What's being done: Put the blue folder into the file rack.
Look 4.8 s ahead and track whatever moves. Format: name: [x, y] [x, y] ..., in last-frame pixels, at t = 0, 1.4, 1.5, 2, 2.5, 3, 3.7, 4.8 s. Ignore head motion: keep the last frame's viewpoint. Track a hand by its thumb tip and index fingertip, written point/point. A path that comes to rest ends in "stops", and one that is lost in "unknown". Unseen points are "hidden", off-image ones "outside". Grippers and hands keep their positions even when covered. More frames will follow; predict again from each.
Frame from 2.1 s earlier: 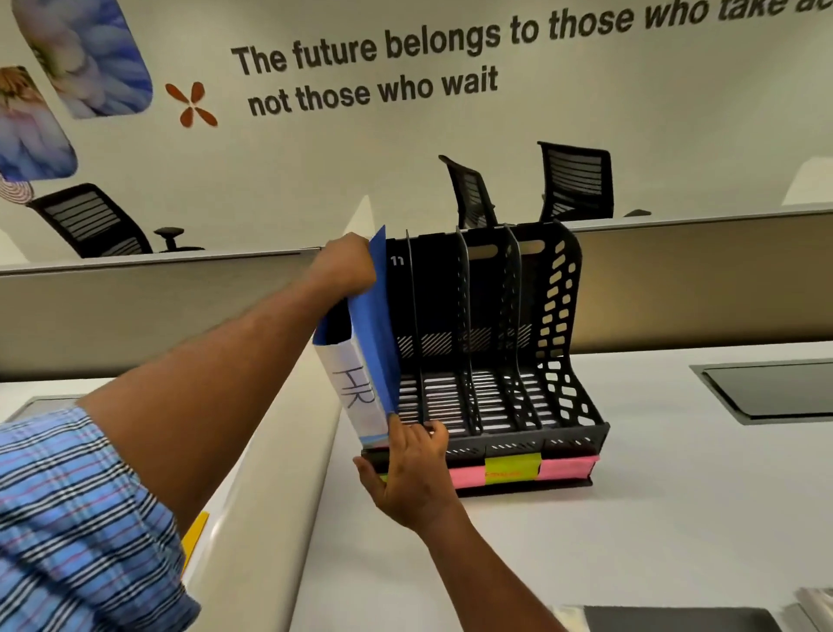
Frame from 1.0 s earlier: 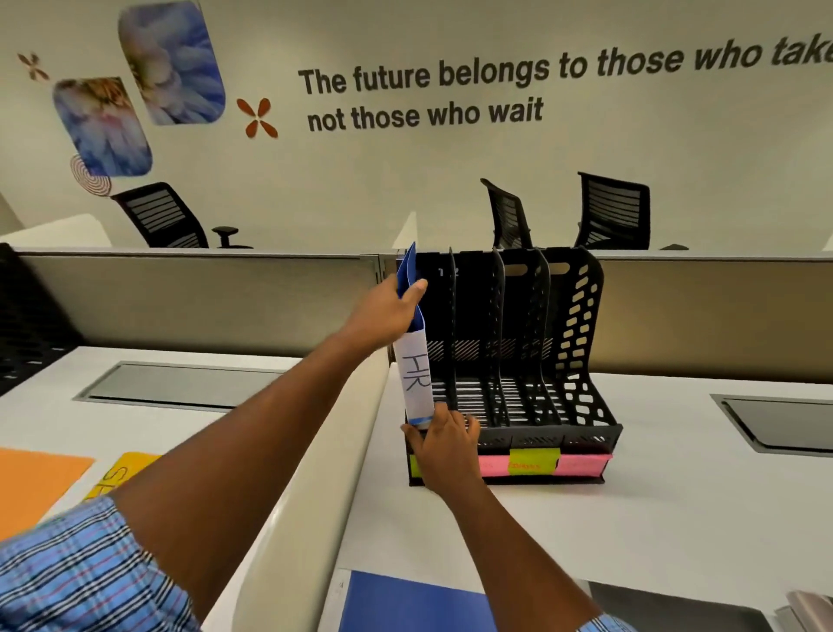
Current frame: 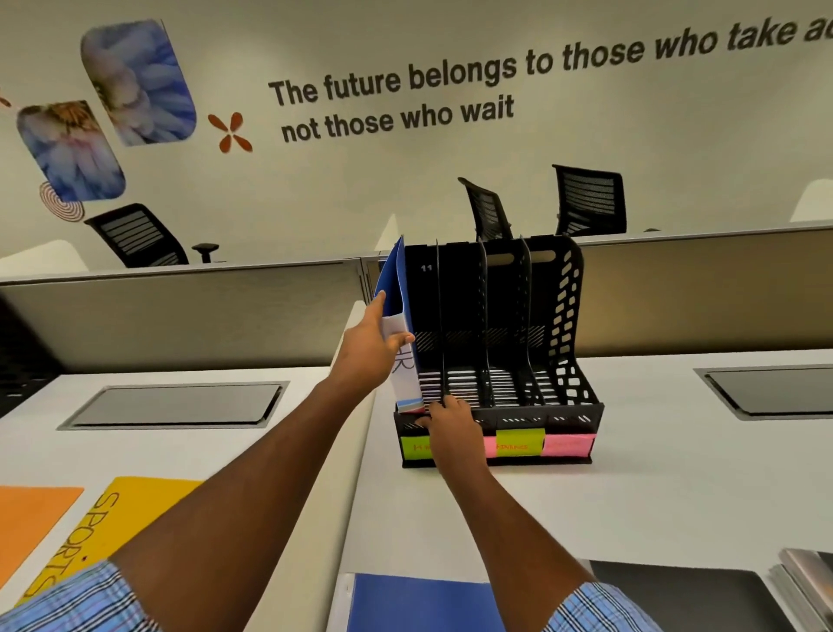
blue HR folder: [416, 607] outside outside outside outside [457, 412] [406, 225] [394, 262]
left hand: [406, 332]/[376, 288] [394, 592]/[369, 577] [390, 610]/[363, 590] outside [406, 588]/[380, 586] [422, 377]/[379, 368] [257, 149]/[359, 180] [381, 193]/[396, 143]
right hand: [428, 419]/[430, 408] [471, 603]/[484, 581] [478, 624]/[494, 599] outside outside/[503, 612] [415, 596]/[476, 485] [445, 393]/[474, 331] [421, 385]/[434, 353]

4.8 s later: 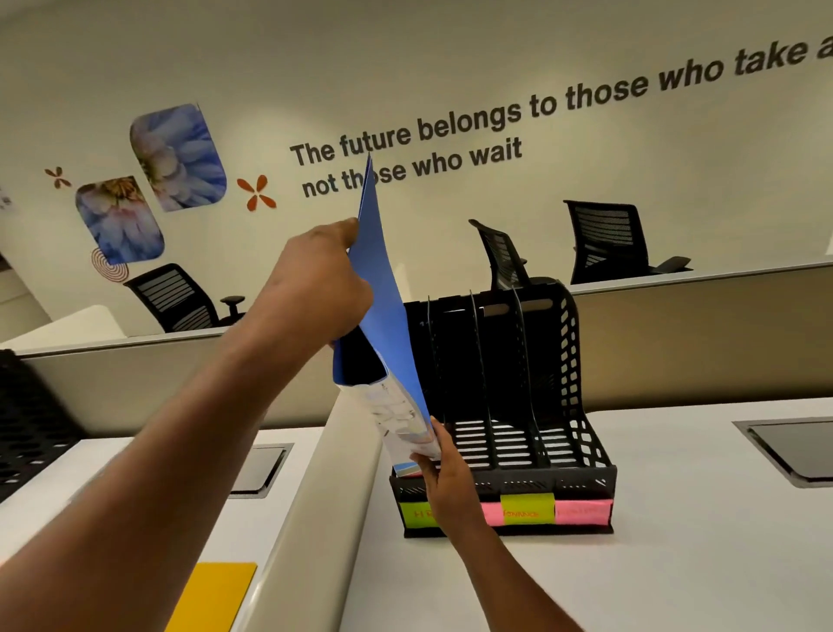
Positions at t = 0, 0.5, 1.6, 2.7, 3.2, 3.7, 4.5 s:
blue HR folder: [384, 326] [396, 333] [419, 347] [420, 341] [418, 339] [400, 340] [392, 346]
left hand: [342, 277]/[359, 223] [375, 258]/[383, 244] [409, 260]/[421, 256] [408, 253]/[426, 246] [410, 260]/[422, 251] [387, 265]/[402, 258] [382, 267]/[392, 252]
right hand: [415, 459]/[429, 421] [426, 462]/[430, 430] [443, 461]/[435, 446] [399, 406]/[418, 383] [393, 408]/[420, 388] [395, 442]/[412, 405] [426, 456]/[415, 410]

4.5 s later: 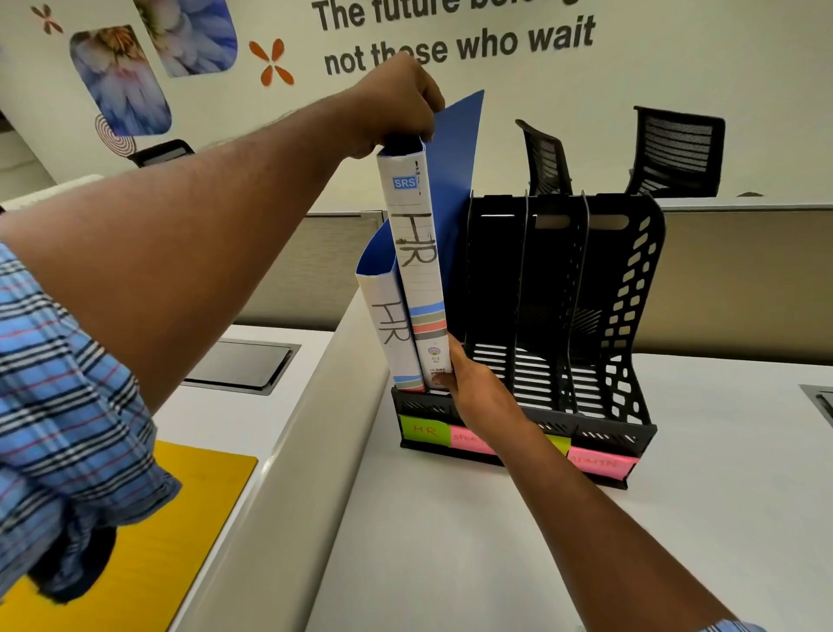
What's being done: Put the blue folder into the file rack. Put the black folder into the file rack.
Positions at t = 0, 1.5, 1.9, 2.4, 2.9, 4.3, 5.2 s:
blue HR folder: [423, 248] [436, 302] stops
black SPORTS folder: outside outside outside outside hidden hidden [523, 207]
left hand: [427, 131]/[441, 112] [422, 224]/[428, 235] [456, 215]/[436, 216] [519, 560]/[521, 549] outside [680, 606]/[645, 551] [417, 303]/[407, 236]
right hand: [447, 378]/[442, 327] [429, 375]/[448, 356] [446, 431]/[477, 397] [514, 597]/[522, 543] outside [525, 617]/[687, 538] [485, 296]/[517, 251]

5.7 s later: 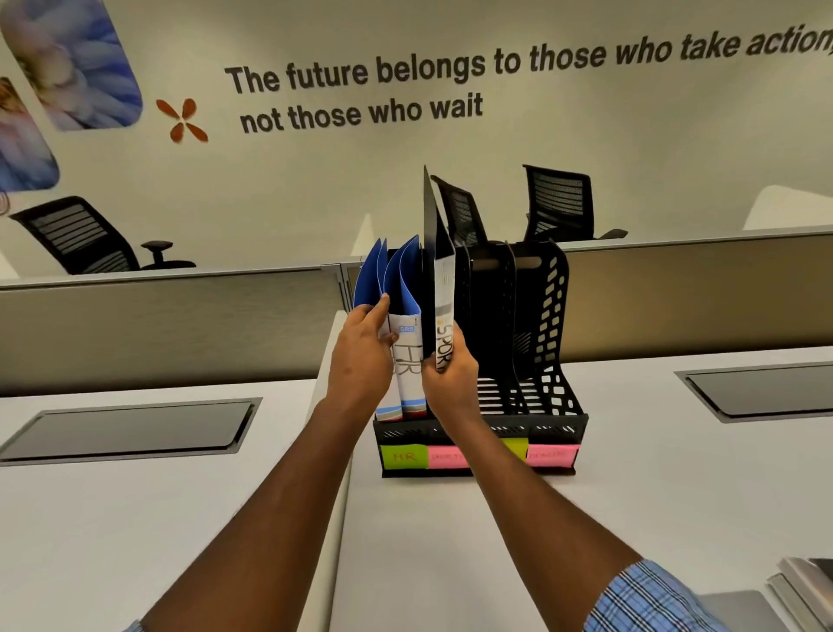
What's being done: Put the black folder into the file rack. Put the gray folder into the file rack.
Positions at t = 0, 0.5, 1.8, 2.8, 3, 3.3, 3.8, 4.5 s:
black SPORTS folder: [439, 297] [432, 324] stops
gray SPORTS folder: [742, 611] [742, 611] outside [690, 516] [665, 420] [577, 338] [514, 257] [469, 296]
left hand: [387, 324]/[379, 287] [387, 328]/[378, 290] outside [655, 533]/[616, 482] [672, 480]/[627, 424] [624, 396]/[583, 330] [421, 347]/[393, 284] [393, 344]/[393, 297]
right hand: [425, 355]/[439, 320] [411, 412]/[436, 361] outside outside/[678, 547] [581, 543]/[656, 465] [545, 437]/[601, 372] [492, 330]/[518, 289] [447, 340]/[465, 310]

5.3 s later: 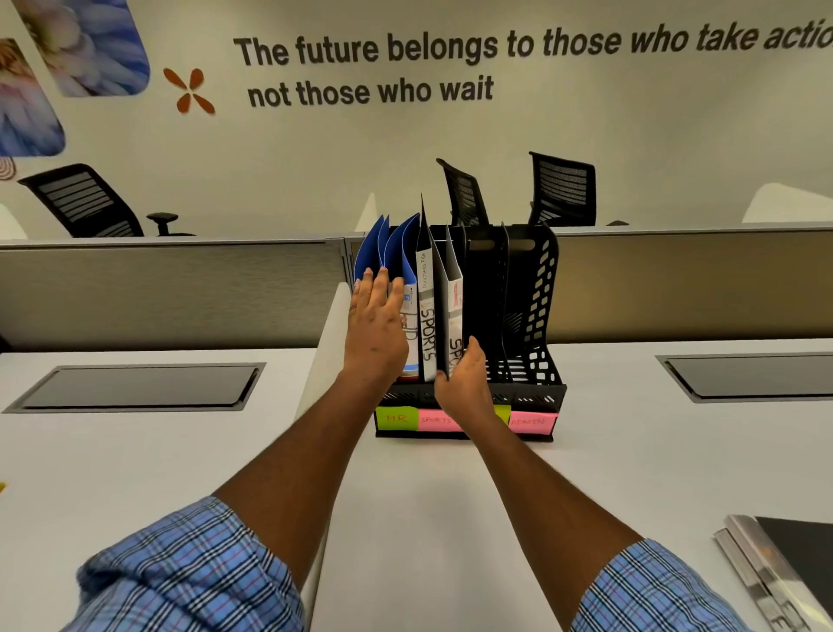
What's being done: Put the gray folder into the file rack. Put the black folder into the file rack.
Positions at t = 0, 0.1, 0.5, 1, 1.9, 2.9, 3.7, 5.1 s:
black FINANCE folder: [791, 568] [791, 568] [791, 568] [791, 568] outside [715, 480] [539, 255] [481, 287]
left hand: [392, 312]/[394, 267] [395, 314]/[394, 265] [460, 348]/[437, 301] [593, 437]/[561, 406] outside outside/[804, 514] [568, 336]/[520, 294] [405, 295]/[400, 259]
right hand: [437, 373]/[472, 338] [443, 370]/[478, 336] [509, 369]/[542, 337] [698, 450]/[727, 433] outside [785, 590]/outside [552, 387]/[575, 333] [461, 343]/[472, 319]

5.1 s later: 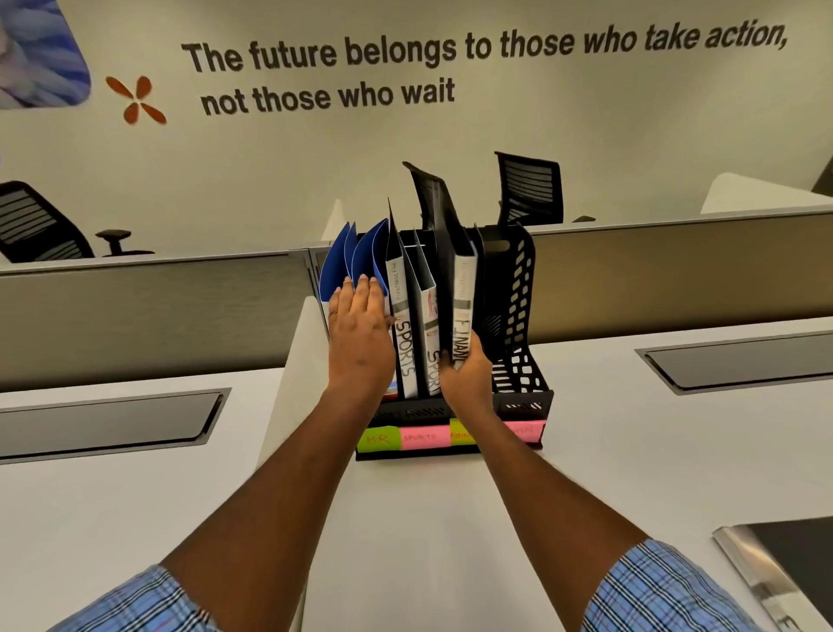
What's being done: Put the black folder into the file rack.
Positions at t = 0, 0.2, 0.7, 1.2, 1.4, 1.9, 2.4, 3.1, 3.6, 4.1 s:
black FINANCE folder: [457, 293] [453, 297] [469, 299] [473, 307] stops
black FINANCE folder: [787, 573] [787, 573] [787, 573] [787, 573] [787, 573] [787, 573] outside [615, 474] [526, 291] [510, 202]
left hand: [377, 309]/[368, 270] [378, 308]/[368, 270] [391, 316]/[367, 270] [502, 444]/[498, 427] [570, 479]/[563, 470] [745, 615]/outside outside [786, 550]/[728, 514] [627, 331]/[597, 329] [437, 313]/[402, 249]
right hand: [440, 355]/[451, 328] [436, 362]/[456, 338] [448, 380]/[480, 329] [503, 439]/[532, 382] [559, 482]/[575, 432] outside outside [752, 627]/[807, 546] [653, 417]/[712, 354] [538, 294]/[570, 265]

